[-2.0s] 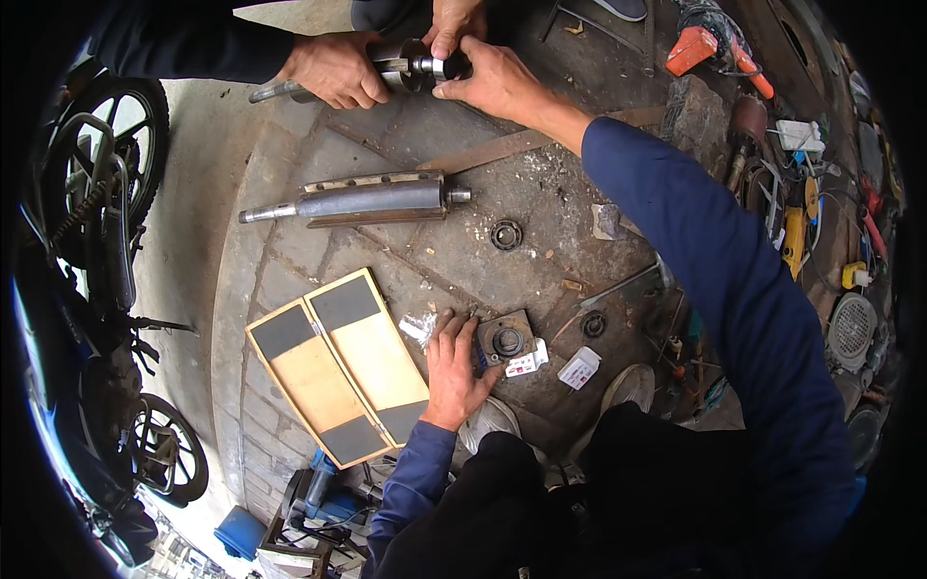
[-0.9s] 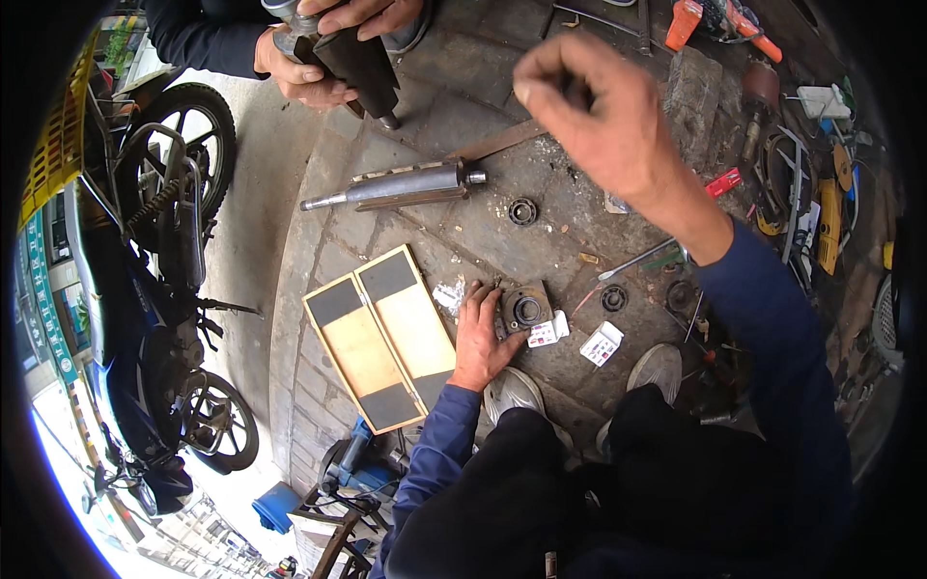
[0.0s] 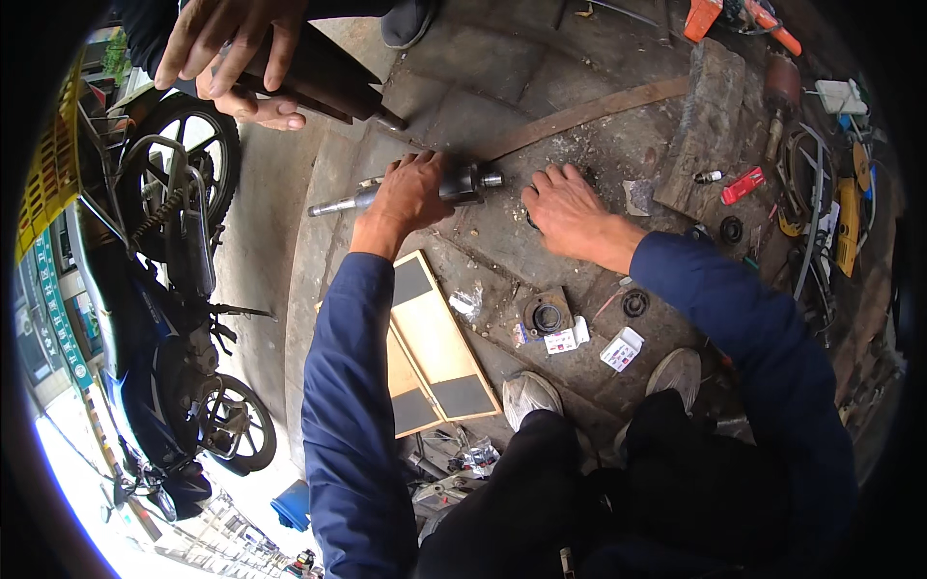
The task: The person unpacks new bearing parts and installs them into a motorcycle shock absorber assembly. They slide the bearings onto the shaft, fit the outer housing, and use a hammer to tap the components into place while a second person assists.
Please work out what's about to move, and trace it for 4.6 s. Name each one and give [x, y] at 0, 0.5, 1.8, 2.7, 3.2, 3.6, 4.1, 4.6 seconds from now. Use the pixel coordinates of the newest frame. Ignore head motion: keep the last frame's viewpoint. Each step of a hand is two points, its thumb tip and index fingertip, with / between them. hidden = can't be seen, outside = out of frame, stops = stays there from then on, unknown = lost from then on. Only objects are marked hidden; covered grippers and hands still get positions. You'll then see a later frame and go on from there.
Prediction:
dark worn ball bearing: [535, 214] [520, 201] [577, 152] [241, 74] [255, 95] [248, 115] [259, 112] [174, 120]
worn steel cutter shaft with threaded end: [416, 190] [417, 216] [413, 208] stops
smooth steel cutter shaft with slots: [311, 72] [311, 72] [311, 72] [343, 85] [355, 81] [341, 93] [339, 91] [338, 99]
left hand: [446, 201]/[444, 155] [448, 237]/[443, 179] [403, 164]/[351, 145] [341, 144]/[398, 95] [357, 135]/[385, 90] [352, 137]/[377, 90] [358, 129]/[391, 85] [357, 128]/[397, 82]
right hand: [552, 229]/[540, 198] [519, 218]/[526, 193] [573, 174]/[577, 142] [319, 101]/outside [305, 100]/[276, 40] [297, 116]/[266, 54] [290, 107]/[256, 65] [214, 132]/[177, 65]

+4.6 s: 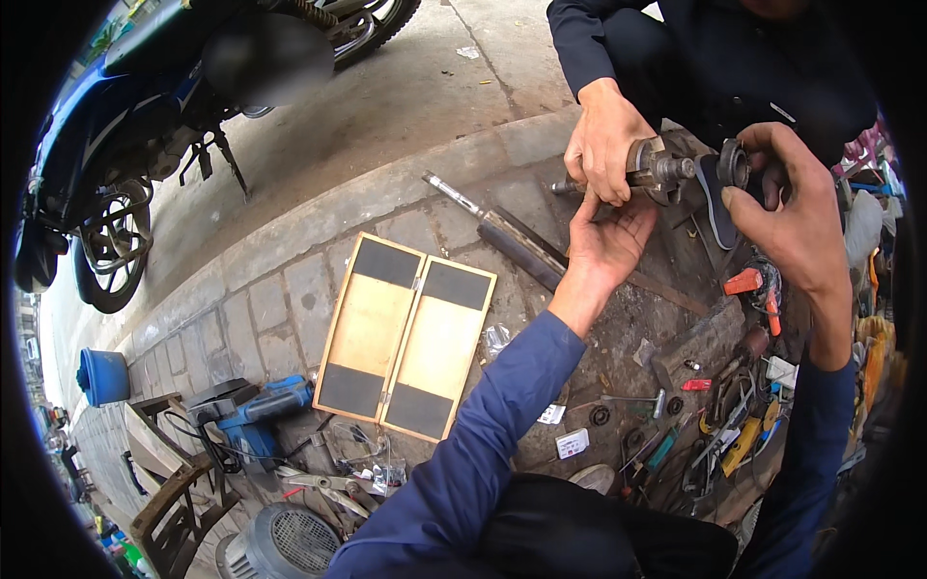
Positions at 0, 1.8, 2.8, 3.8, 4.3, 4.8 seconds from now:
dark worn ball bearing: [733, 168] [544, 312] [555, 332] [590, 335] [606, 330] [624, 340]
worn steel cutter shaft with threaded end: [511, 245] [511, 245] [511, 245] [498, 247] [494, 250] [508, 234]
smooth steel cutter shaft with slots: [632, 171] [653, 156] stops
left hand: [591, 181]/[629, 187] [498, 348]/[495, 343] [479, 346]/[477, 342] [498, 209]/[474, 228] [499, 216]/[486, 227] [533, 222]/[502, 213]
right hand: [738, 204]/[745, 157] [556, 335]/[567, 313] [548, 345]/[568, 329] [584, 346]/[600, 327] [603, 339]/[603, 328] [623, 350]/[621, 336]

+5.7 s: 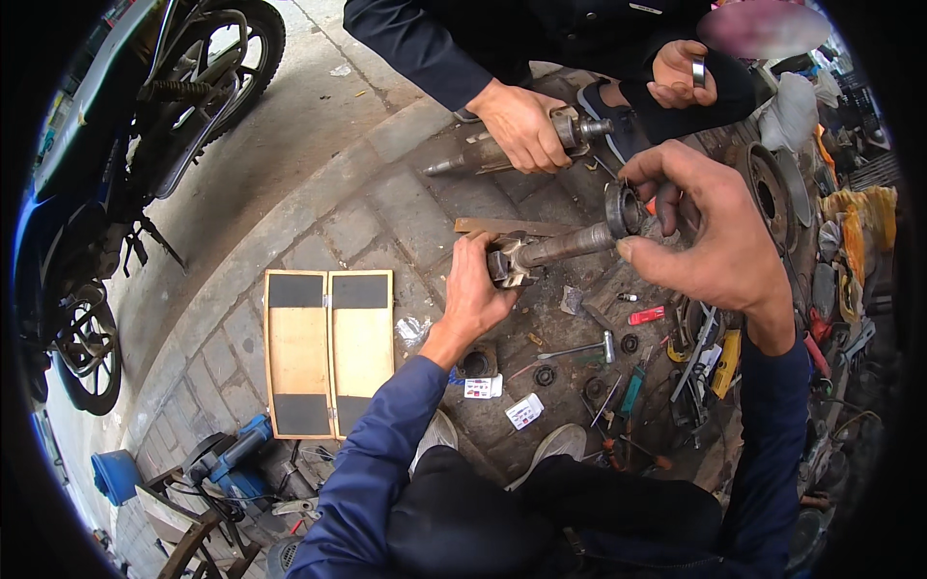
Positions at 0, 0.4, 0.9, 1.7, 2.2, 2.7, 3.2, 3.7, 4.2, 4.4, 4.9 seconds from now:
dark worn ball bearing: [621, 210] [625, 223] [590, 223] [540, 207] [606, 100] [558, 188] [513, 176] [517, 193] [524, 187] [555, 169] [639, 174]
worn steel cutter shaft with threaded end: [510, 262] [507, 258] [503, 259] [489, 253] [487, 249] [467, 252] [480, 249] [481, 252] [484, 249] [500, 243] [544, 238]
left hand: [515, 279]/[493, 235] [513, 277]/[488, 232] [510, 278]/[484, 231] [499, 276]/[470, 226] [500, 277]/[467, 225] [489, 278]/[449, 229] [495, 274]/[459, 223] [501, 276]/[464, 226] [499, 272]/[466, 224] [505, 263]/[475, 217] [524, 263]/[504, 214]
right hand: [637, 250]/[633, 178] [642, 258]/[638, 198] [606, 251]/[603, 196] [550, 233]/[553, 181] [608, 155]/[613, 89] [559, 213]/[567, 163] [530, 203]/[525, 142] [531, 223]/[532, 165] [534, 216]/[539, 167] [566, 198]/[561, 150] [640, 192]/[639, 157]

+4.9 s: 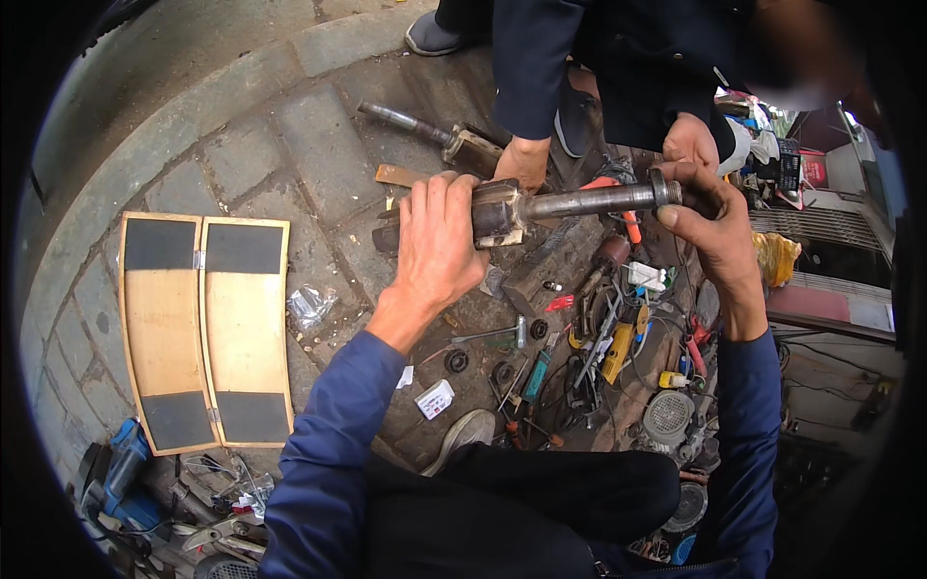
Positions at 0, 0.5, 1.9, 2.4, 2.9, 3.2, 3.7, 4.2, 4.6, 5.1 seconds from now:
dark worn ball bearing: [659, 193] [669, 199] [637, 224] [628, 215] [607, 219] [604, 196] [603, 209] [613, 212] [598, 205] [602, 218]
worn steel cutter shaft with threaded end: [495, 213] [498, 219] [444, 234] [434, 229] [422, 229] stops
left hand: [471, 239]/[470, 178] [475, 243]/[478, 179] [437, 254]/[436, 188] [435, 253]/[427, 186] [432, 258]/[421, 185] stops
right hand: [662, 213]/[657, 173] [671, 217]/[669, 180] [636, 267]/[647, 207] [628, 261]/[638, 204] [602, 271]/[630, 202] [598, 250]/[624, 177] [598, 258]/[621, 177] [605, 257]/[637, 205] [588, 251]/[621, 192] [592, 261]/[622, 194]

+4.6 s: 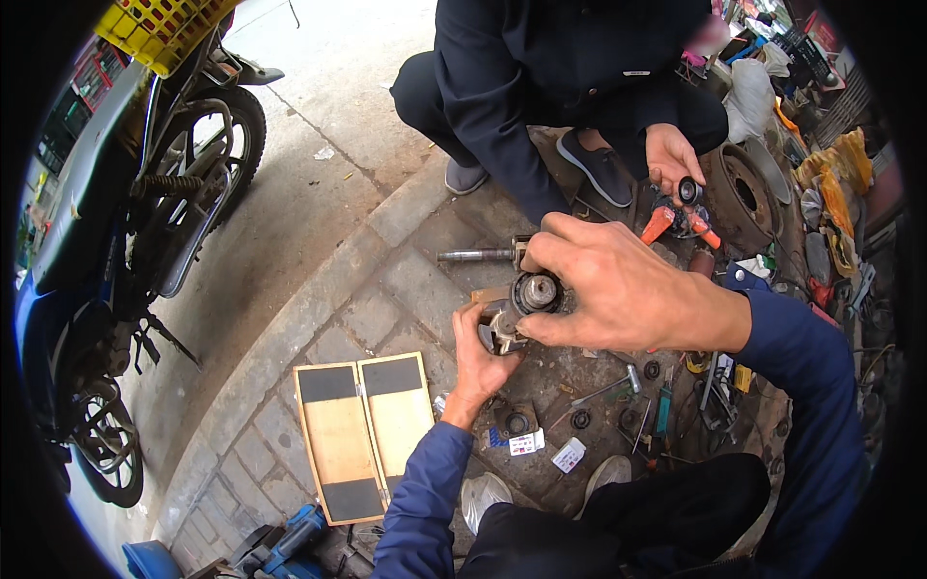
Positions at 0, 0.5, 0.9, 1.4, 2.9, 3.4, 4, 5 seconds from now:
dark worn ball bearing: [537, 292] [545, 298] [547, 297] [542, 299] [542, 300] [549, 298] [556, 279] [655, 184]
right hand: [539, 322]/[554, 274] [548, 325]/[555, 275] [549, 321]/[559, 273] [549, 327]/[556, 274] [549, 330]/[553, 277] [556, 327]/[554, 272] [566, 313]/[565, 250] [685, 168]/[640, 177]

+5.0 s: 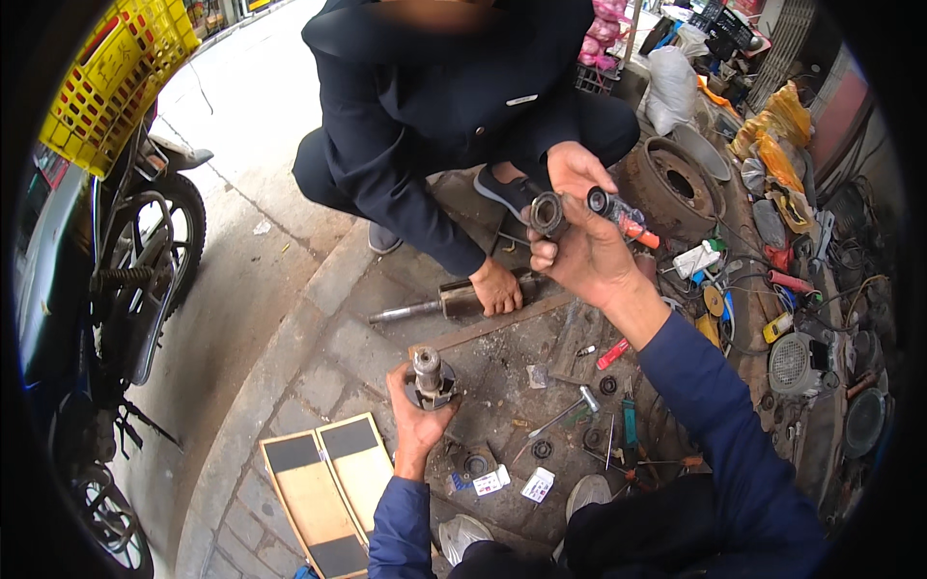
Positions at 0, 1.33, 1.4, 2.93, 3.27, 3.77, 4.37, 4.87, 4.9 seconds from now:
dark worn ball bearing: [547, 214] [537, 254] [536, 254] [382, 313] [391, 309] [394, 305] [397, 306] [378, 315] [373, 316]
left hand: [456, 400]/[416, 367] [455, 395]/[415, 367] [457, 397]/[416, 365] [455, 397]/[405, 359] [464, 397]/[415, 358] [464, 398]/[415, 358] [454, 392]/[403, 354] [445, 384]/[396, 349] [446, 384]/[398, 349]
right hand: [575, 190]/[532, 210] [564, 231]/[511, 251] [564, 232]/[511, 251] [388, 320]/[382, 302] [401, 316]/[393, 300] [398, 321]/[395, 298] [399, 323]/[396, 298] [381, 329]/[378, 304] [376, 330]/[372, 305]

